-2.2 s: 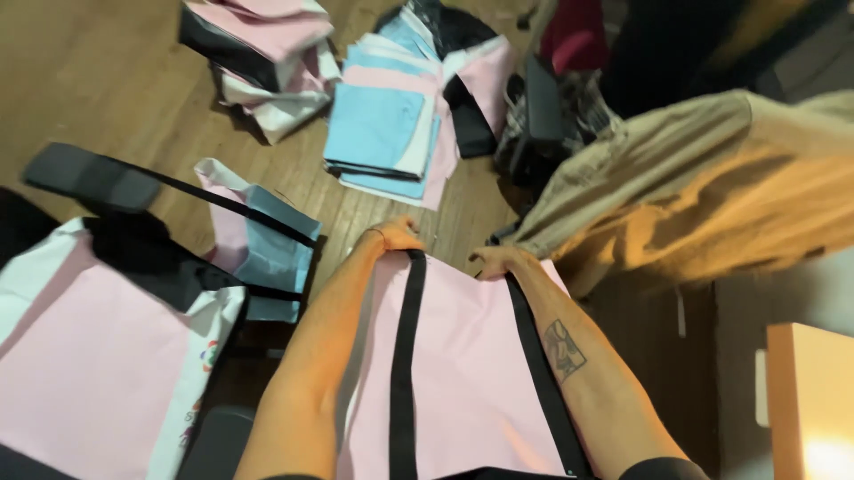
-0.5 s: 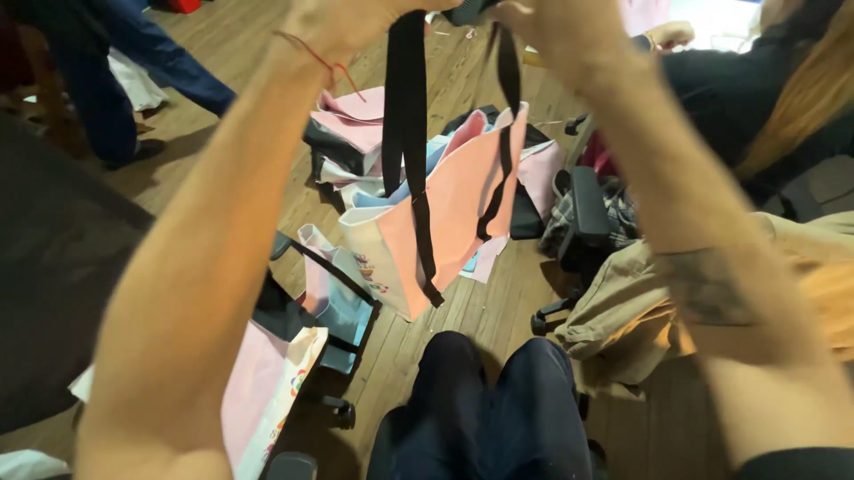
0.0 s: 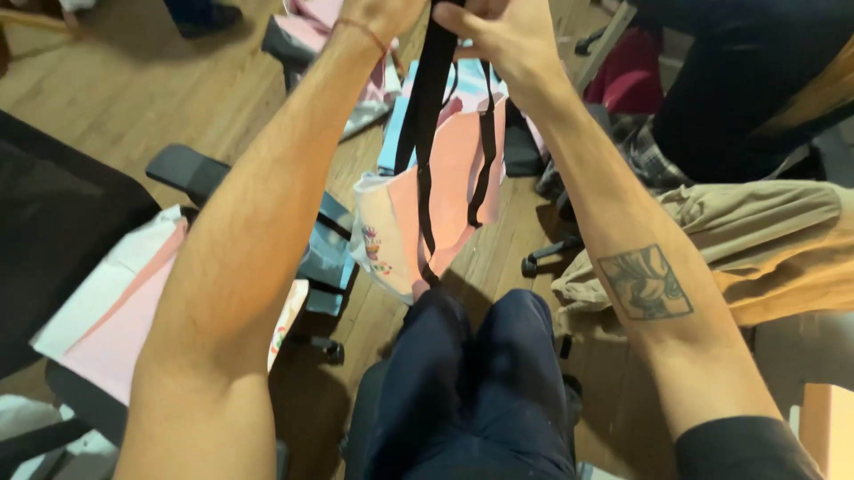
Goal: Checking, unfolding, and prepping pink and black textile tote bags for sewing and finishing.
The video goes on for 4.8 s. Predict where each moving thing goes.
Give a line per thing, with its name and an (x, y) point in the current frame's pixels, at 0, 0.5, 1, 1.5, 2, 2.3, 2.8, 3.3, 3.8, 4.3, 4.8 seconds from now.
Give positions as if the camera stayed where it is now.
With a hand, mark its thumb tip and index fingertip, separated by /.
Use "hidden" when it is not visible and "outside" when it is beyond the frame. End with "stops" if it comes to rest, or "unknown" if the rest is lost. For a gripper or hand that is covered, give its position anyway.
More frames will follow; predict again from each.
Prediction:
pink and blue tote bag with black handles: (430, 200) (427, 203) (440, 217) (451, 248) (444, 250) (435, 243) (450, 248) (449, 245) (431, 246) (426, 241) (408, 238)
right hand: outside (464, 43)/(459, 37) (495, 148)/(486, 160) (470, 158)/(475, 174) (473, 171)/(466, 170) (474, 172)/(472, 182) (473, 173)/(474, 187) (478, 154)/(474, 169) (438, 147)/(445, 161) (423, 153)/(434, 165) (418, 159)/(430, 175)

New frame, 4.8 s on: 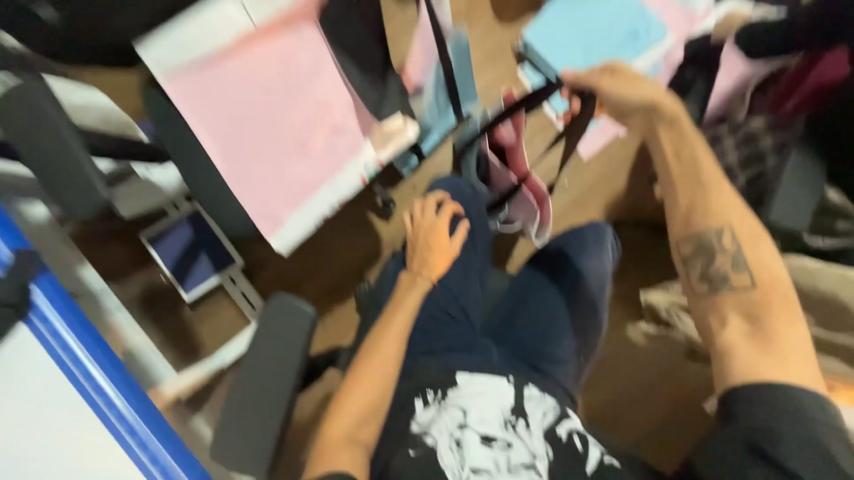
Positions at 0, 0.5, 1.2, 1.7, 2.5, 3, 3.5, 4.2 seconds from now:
pink and blue tote bag with black handles: (507, 171) (515, 152) (511, 150) (513, 152) (507, 152) (508, 156) (511, 165) (462, 154)
right hand: (565, 92)/(567, 115) (586, 59)/(580, 78) (586, 40)/(580, 57) (602, 39)/(594, 55) (601, 32)/(594, 49) (591, 51)/(591, 71) (567, 115)/(575, 116) (521, 123)/(514, 102)

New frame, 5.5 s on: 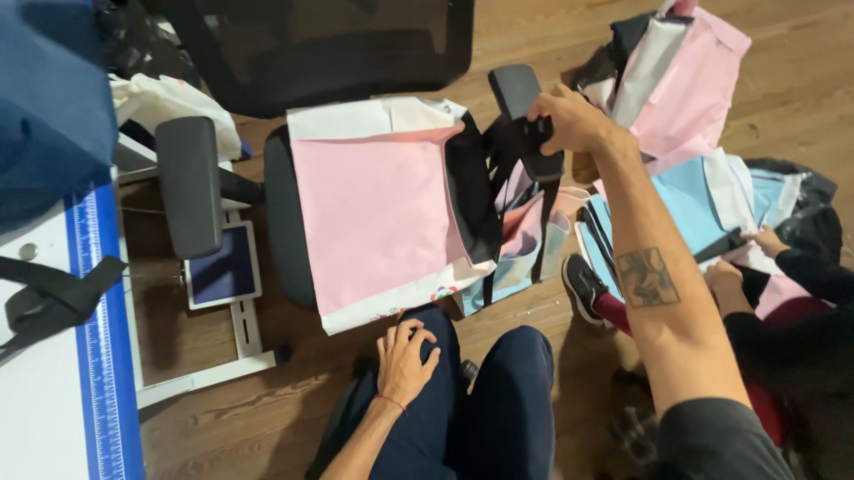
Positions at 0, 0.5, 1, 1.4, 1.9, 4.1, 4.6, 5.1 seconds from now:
pink and blue tote bag with black handles: (531, 227) (531, 239) (513, 234) (509, 227) (505, 295) stops
pink and white unfinished bag with black lining: (384, 213) (384, 213) (384, 213) (356, 170) (337, 210) (370, 210) stops
black webbing straps: (51, 296) (51, 296) (51, 296) (51, 296) (51, 296) outside (478, 279) (526, 408)
left hand: (437, 353)/(431, 343) (415, 342)/(409, 334) (327, 223)/(310, 207) (324, 231)/(287, 218) (327, 223)/(301, 206) unknown
right hand: (541, 151)/(530, 124) (539, 145)/(542, 115) (533, 154)/(545, 130) (530, 156)/(544, 126) (368, 255)/(360, 209) (99, 378)/(76, 367) (550, 272)/(521, 257) outside

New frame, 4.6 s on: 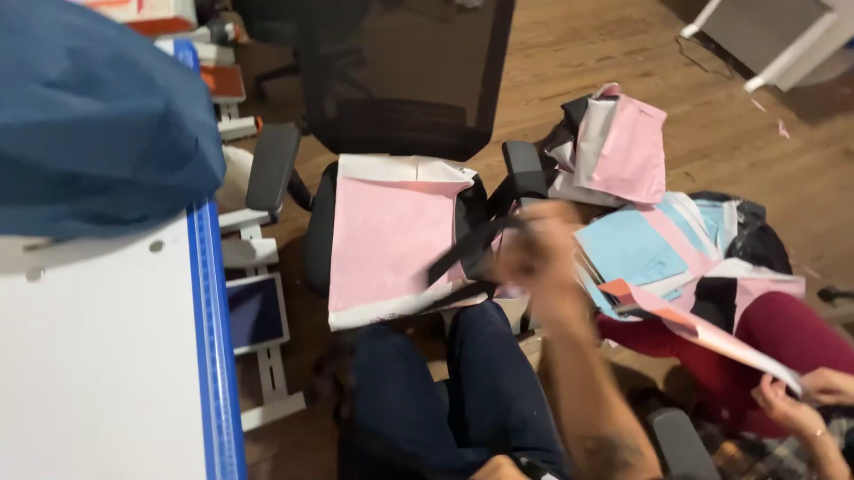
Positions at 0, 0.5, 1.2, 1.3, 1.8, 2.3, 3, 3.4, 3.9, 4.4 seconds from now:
pink and white unfinished bag with black lining: (398, 240) (398, 240) (379, 232) (379, 235) (371, 265) (356, 313) (481, 349) (526, 375) (509, 353) (620, 415)
black webbing straps: (480, 251) (535, 404) (422, 413) (422, 413) (422, 413) (422, 413) (552, 322) (626, 411) (721, 392) (620, 434)
right hand: (527, 221)/(508, 220) (800, 300)/(769, 300) (438, 253)/(453, 258) (421, 264)/(447, 270) (467, 310)/(465, 322) (492, 354)/(485, 320) (554, 292)/(552, 278) (652, 374)/(643, 368) (704, 399)/(702, 398) (646, 479)/(667, 467)

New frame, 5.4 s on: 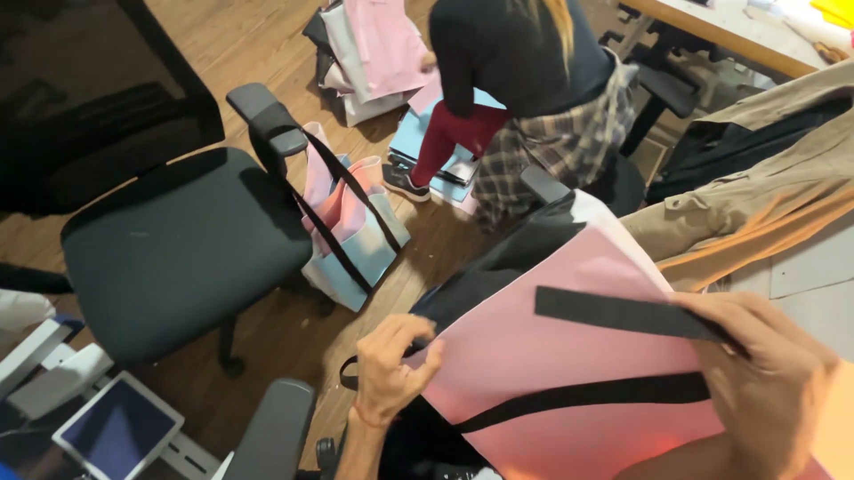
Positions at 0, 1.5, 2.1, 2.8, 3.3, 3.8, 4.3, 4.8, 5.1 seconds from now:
pink and white unfinished bag with black lining: (567, 353) (550, 324) (533, 318) (510, 309) (583, 380) (544, 344) (530, 333) (545, 327) (614, 303)
black webbing straps: (634, 347) (494, 341) (486, 349) (481, 323) (414, 354) (485, 374) (496, 383) (502, 338) (533, 285)
left hand: (446, 334)/(435, 334) (489, 299)/(502, 269) (463, 259)/(463, 246) (417, 254)/(412, 244) (414, 279)/(406, 261) (514, 301)/(516, 294) (510, 306)/(516, 293) (543, 267)/(550, 250) (634, 244)/(632, 228)
right hand: (701, 318)/(696, 286) (550, 316)/(553, 327) (554, 391)/(543, 378) (723, 331)/(722, 329) outside (586, 333)/(599, 316) (536, 300)/(570, 275) (572, 274)/(577, 261) (676, 260)/(699, 224)

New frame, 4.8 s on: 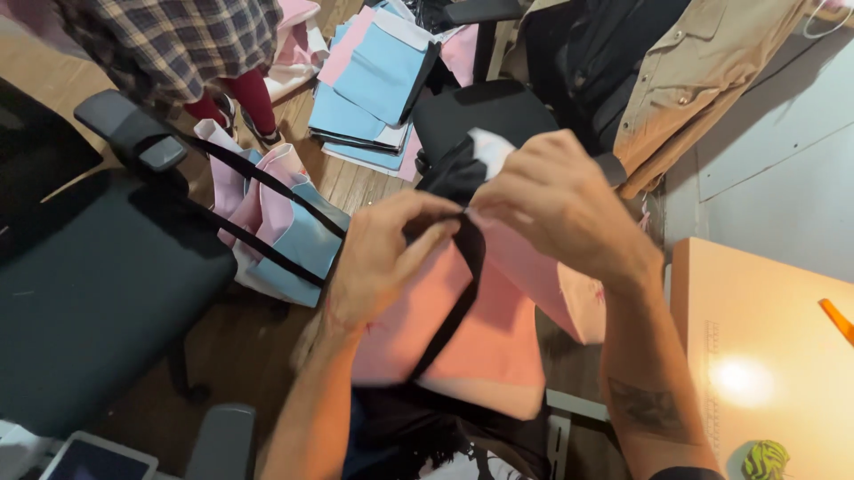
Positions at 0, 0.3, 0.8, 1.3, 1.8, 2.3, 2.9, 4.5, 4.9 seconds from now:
pink and white unfinished bag with black lining: (467, 287) (518, 248) (508, 243) (555, 254) (566, 256) (636, 259) (674, 280) (625, 290) (624, 292)
black webbing straps: (456, 300) (476, 246) (599, 278) (632, 301) (619, 309) (653, 318) (679, 343) (685, 342) (693, 340)
left hand: (452, 228)/(456, 209) (520, 184)/(515, 168) (636, 250)/(636, 237) (644, 277)/(645, 262) (657, 295)/(660, 276) (687, 307)/(696, 292) (692, 324)/(701, 310) (721, 330)/(711, 320) (727, 340)/(718, 327)
right hand: (481, 227)/(481, 214) (567, 189)/(576, 148) (636, 265)/(641, 238) (662, 287)/(677, 273) (682, 320)/(701, 286) (836, 370)/outside (741, 469)/(749, 464) outside (819, 469)/(821, 479)

